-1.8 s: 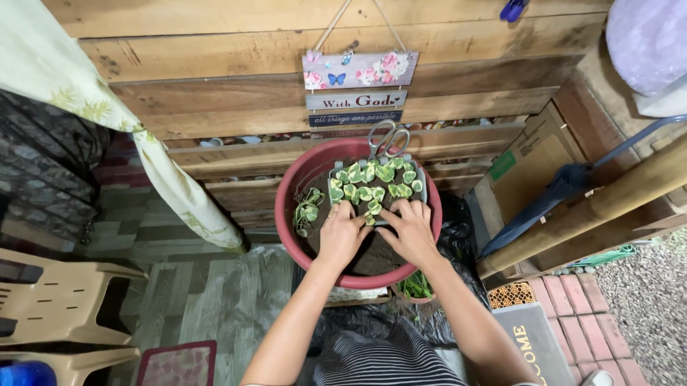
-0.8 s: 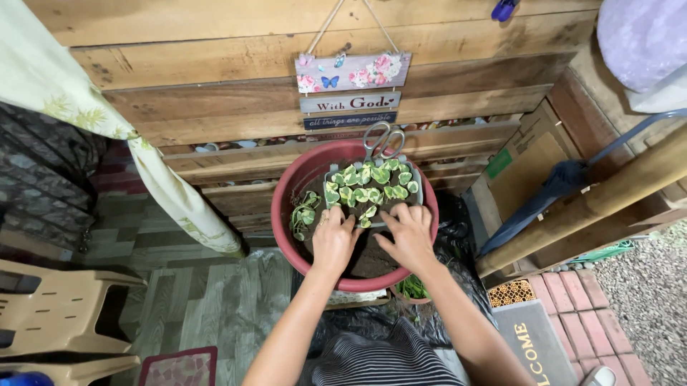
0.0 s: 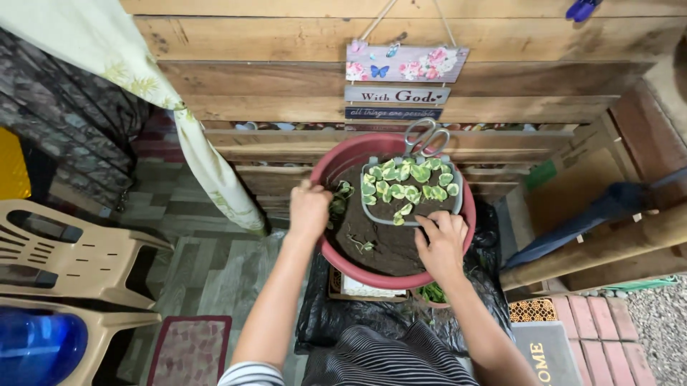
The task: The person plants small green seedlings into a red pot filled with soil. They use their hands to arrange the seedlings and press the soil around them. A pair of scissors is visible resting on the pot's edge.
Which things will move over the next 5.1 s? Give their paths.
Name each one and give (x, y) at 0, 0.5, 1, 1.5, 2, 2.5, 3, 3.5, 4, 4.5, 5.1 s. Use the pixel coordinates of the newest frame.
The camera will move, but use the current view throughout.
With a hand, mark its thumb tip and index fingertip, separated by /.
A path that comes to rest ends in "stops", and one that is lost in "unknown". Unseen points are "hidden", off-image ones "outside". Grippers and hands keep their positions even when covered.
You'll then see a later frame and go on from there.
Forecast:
variegated leaf seedling: (364, 246) (364, 246) (358, 213) (372, 209) (373, 209) (377, 209) (372, 204) (374, 205) (376, 206) (373, 205) (369, 204)
left hand: (324, 201)/(327, 199) (347, 239)/(354, 238) (372, 220)/(369, 213) (370, 211)/(372, 203) (368, 210)/(374, 204) (372, 213)/(374, 205) (368, 211)/(367, 204) (367, 209)/(369, 203) (372, 209)/(370, 206) (378, 213)/(379, 205) (317, 188)/(317, 183)
right hand: (417, 232)/(417, 218) (419, 235)/(419, 221) (414, 236)/(414, 224) (383, 231)/(379, 219) (388, 229)/(378, 218) (386, 230)/(378, 217) (383, 231)/(378, 218) (386, 229)/(380, 219) (394, 232)/(384, 212) (430, 232)/(417, 217) (428, 239)/(422, 220)

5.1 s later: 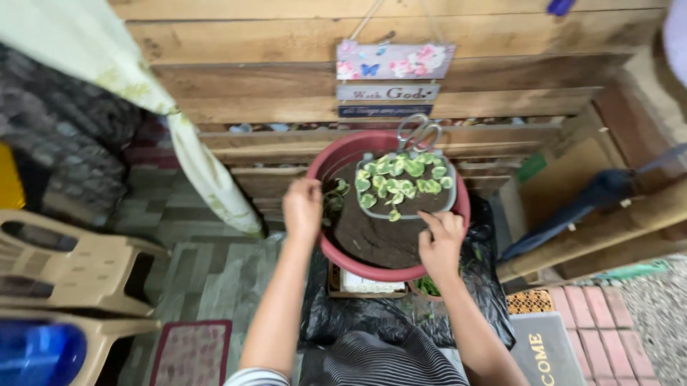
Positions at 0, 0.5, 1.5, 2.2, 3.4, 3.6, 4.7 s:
variegated leaf seedling: hidden hidden hidden hidden (359, 187) (398, 213) (418, 211)
left hand: (314, 187)/(314, 182) (331, 188)/(331, 188) (329, 193)/(331, 189) (327, 192)/(329, 191) (349, 190)/(349, 187) (393, 222)/(393, 220) (410, 240)/(409, 232)
right hand: (427, 231)/(419, 214) (423, 230)/(416, 216) (422, 227)/(416, 214) (423, 230)/(418, 216) (424, 227)/(419, 211) (430, 230)/(430, 214) (436, 210)/(434, 206)

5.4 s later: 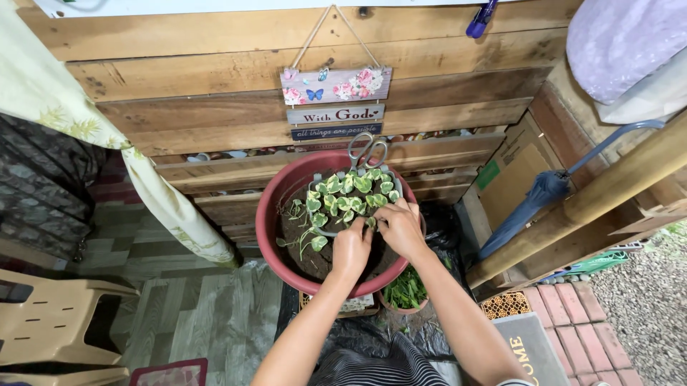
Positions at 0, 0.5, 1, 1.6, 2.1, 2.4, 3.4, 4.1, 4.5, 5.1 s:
variegated leaf seedling: (369, 222) (353, 219) (360, 217) (369, 213) (370, 214) (369, 216) (368, 224) stops
left hand: (371, 228)/(366, 223) (344, 218)/(342, 221) (360, 224)/(359, 225) (364, 219)/(365, 220) (363, 222)/(366, 221) (361, 225)/(365, 220) (365, 237)/(363, 233) (361, 238)/(358, 234) (365, 240)/(357, 218) (366, 235)/(356, 233)
right hand: (380, 224)/(376, 221) (379, 243)/(373, 228) (379, 235)/(378, 223) (394, 232)/(379, 229) (402, 229)/(383, 220) (392, 231)/(377, 225) (400, 236)/(381, 221) (380, 237)/(376, 220) stops

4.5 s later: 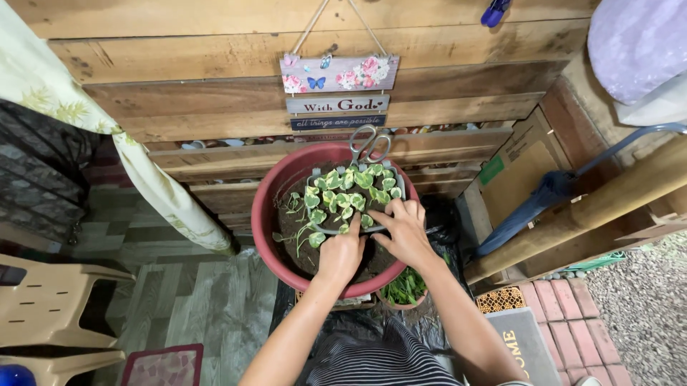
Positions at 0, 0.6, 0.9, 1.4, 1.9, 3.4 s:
left hand: (363, 238)/(356, 214) (364, 233)/(354, 231) (367, 233)/(358, 232) (367, 233)/(364, 215) (362, 236)/(361, 219) (293, 194)/(307, 190)
right hand: (376, 240)/(371, 215) (380, 237)/(385, 217) (379, 235)/(386, 210) (385, 234)/(376, 206) (392, 227)/(371, 208) (413, 191)/(413, 183)

